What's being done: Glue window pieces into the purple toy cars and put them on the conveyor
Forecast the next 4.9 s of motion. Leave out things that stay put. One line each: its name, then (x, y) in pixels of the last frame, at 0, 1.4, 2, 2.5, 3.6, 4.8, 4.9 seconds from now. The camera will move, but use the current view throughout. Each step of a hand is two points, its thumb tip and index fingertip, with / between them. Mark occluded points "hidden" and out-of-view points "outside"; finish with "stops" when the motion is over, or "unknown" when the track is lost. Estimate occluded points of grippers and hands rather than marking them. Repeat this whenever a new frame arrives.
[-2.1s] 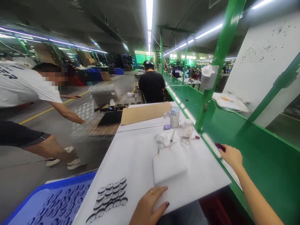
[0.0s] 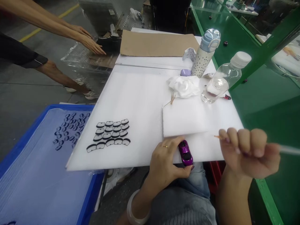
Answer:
glue syringe: (262, 146) (223, 147) (211, 144) hidden (226, 151) stops
left hand: (188, 163)/(184, 138) (190, 160)/(186, 144) (191, 161)/(185, 144) (191, 161)/(186, 144) (191, 161)/(187, 145) (194, 161)/(186, 145) (194, 162)/(187, 145)
right hand: (251, 138)/(239, 151) (253, 142)/(217, 158) (222, 157)/(212, 158) unknown

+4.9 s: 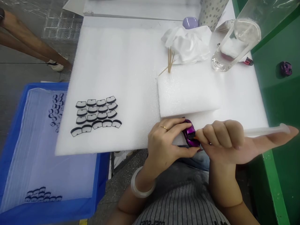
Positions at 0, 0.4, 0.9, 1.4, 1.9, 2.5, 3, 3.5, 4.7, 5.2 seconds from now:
glue syringe: (246, 133) (246, 135) (246, 136) (247, 145) (253, 168) (249, 178) (230, 95) (232, 90) stops
wooden toothpick: hidden hidden hidden hidden hidden hidden hidden hidden (172, 62) (226, 17)
left hand: (199, 144)/(191, 126) (200, 144)/(191, 126) (200, 143)/(190, 125) (198, 144)/(190, 125) (199, 144)/(190, 126) (200, 142)/(191, 126) (199, 147)/(191, 127) (191, 142)/(190, 127) (190, 141)/(190, 122) (190, 141)/(183, 109)
right hand: (269, 137)/(237, 147) outside/(238, 148) outside/(237, 147) (246, 153)/(232, 153) (235, 164)/(232, 170) (223, 160)/(227, 180) unknown

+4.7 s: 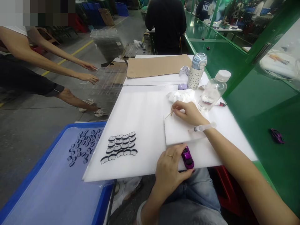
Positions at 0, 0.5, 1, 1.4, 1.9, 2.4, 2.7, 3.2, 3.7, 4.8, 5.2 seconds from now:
purple toy car: (187, 157) (187, 155) (187, 158) (187, 157) (186, 159) (186, 155) (186, 155) (186, 152) stops
purple toy car: (277, 136) (277, 136) (277, 136) (277, 136) (287, 150) (236, 130) (220, 125) (222, 127) stops
wooden toothpick: (172, 111) (192, 100) (195, 161) (216, 129) (206, 121) stops
white wiping cloth: (182, 96) (182, 96) (182, 96) (182, 96) (182, 96) (182, 96) (182, 96) (179, 96) (184, 74) (166, 126) (195, 169)
left hand: (189, 167)/(186, 148) (190, 166)/(180, 138) (191, 164)/(187, 149) (189, 163)/(186, 150) (188, 162)/(187, 150) (185, 162)/(187, 148) (185, 162)/(187, 147) (185, 162)/(187, 146) (184, 160)/(183, 146) (153, 138)/(163, 104) (196, 160)/(190, 170)
right hand: (175, 111)/(173, 111) (198, 105)/(198, 105) (200, 165)/(201, 165) (212, 133)/(211, 132) (280, 145)/(288, 146) (234, 131)/(231, 123) (215, 117)/(212, 114) (180, 90)/(182, 90) (192, 54)/(190, 63) unknown

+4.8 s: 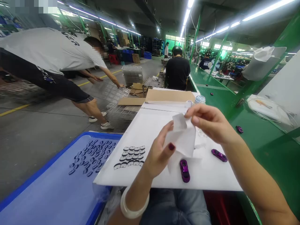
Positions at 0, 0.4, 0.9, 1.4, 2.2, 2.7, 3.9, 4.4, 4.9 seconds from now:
purple toy car: (240, 129) (240, 129) (240, 129) (240, 129) (240, 129) (248, 140) (217, 147) stops
white wiping cloth: (181, 137) (191, 179) (191, 175) (194, 188) (273, 163) (254, 145) (224, 112) (235, 126) (243, 137)
clear plastic bottle with white cap: (208, 123) (208, 123) (208, 123) (208, 123) (208, 123) (208, 123) (208, 123) (231, 123) (254, 124)
left hand: (176, 142)/(177, 128) (193, 167)/(189, 177) (178, 164)/(175, 165) (185, 175)/(185, 182) (176, 167)/(174, 171) unknown
right hand: (193, 119)/(189, 117) (205, 183)/(200, 164) (202, 176)/(205, 164) (210, 177)/(208, 170) (274, 145)/(267, 154) (246, 141)/(255, 144) (223, 113)/(221, 114) unknown

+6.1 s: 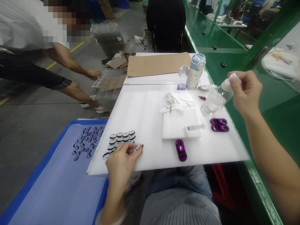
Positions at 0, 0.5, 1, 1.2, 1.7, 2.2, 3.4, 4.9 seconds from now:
purple toy car: (181, 150) (181, 150) (181, 150) (181, 150) (181, 150) (180, 149) (180, 149) (250, 160)
purple toy car: (220, 128) (220, 128) (220, 128) (220, 128) (220, 128) (220, 128) (220, 128) (196, 153)
white wiping cloth: (233, 79) (212, 151) (176, 155) (177, 153) (176, 155) (187, 153) (185, 151) (204, 139)
black-edged clear window piece: (138, 147) (173, 156) (174, 159) (175, 157) (174, 159) (182, 154) (181, 155) hidden
left hand: (140, 146)/(135, 149) (169, 153)/(176, 150) (174, 157)/(177, 153) (175, 157)/(178, 153) (175, 155)/(178, 152) (180, 156)/(180, 151) (179, 158)/(180, 147) (187, 164)/(180, 143)
right hand: (231, 78)/(232, 80) (204, 152)/(205, 154) (181, 161)/(177, 159) (182, 158)/(179, 157) (180, 164)/(178, 161) (189, 155)/(188, 154) (189, 156)/(186, 154) (198, 159)/(202, 136)

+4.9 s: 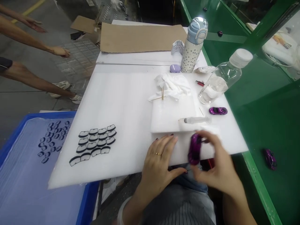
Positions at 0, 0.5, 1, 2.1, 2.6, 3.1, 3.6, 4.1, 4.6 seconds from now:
purple toy car: (195, 149) (178, 156) (179, 155) (180, 155) (180, 156) (181, 155) (182, 154) (179, 151) (180, 149)
glue syringe: (196, 120) (202, 114) (242, 145) (217, 150) (220, 162) (222, 181) (240, 170) (198, 129) (200, 127)
white wiping cloth: (210, 129) (210, 129) (210, 129) (210, 129) (210, 129) (210, 129) (210, 129) (210, 129) (215, 133)
left hand: (184, 162)/(176, 139) (185, 166)/(181, 146) (187, 167)/(180, 146) (188, 163)/(181, 146) (188, 163)/(181, 146) (189, 162)/(181, 146) (191, 166)/(181, 147) (183, 162)/(180, 146) (101, 155)/(105, 151)
right hand: (197, 156)/(203, 130) (187, 120)/(183, 117) (211, 139)/(207, 138) (253, 146)/(212, 162) (262, 175)/(212, 171) (255, 205)/(213, 184) (223, 159)/(213, 173) (220, 129)/(215, 126) (221, 125)/(220, 128)

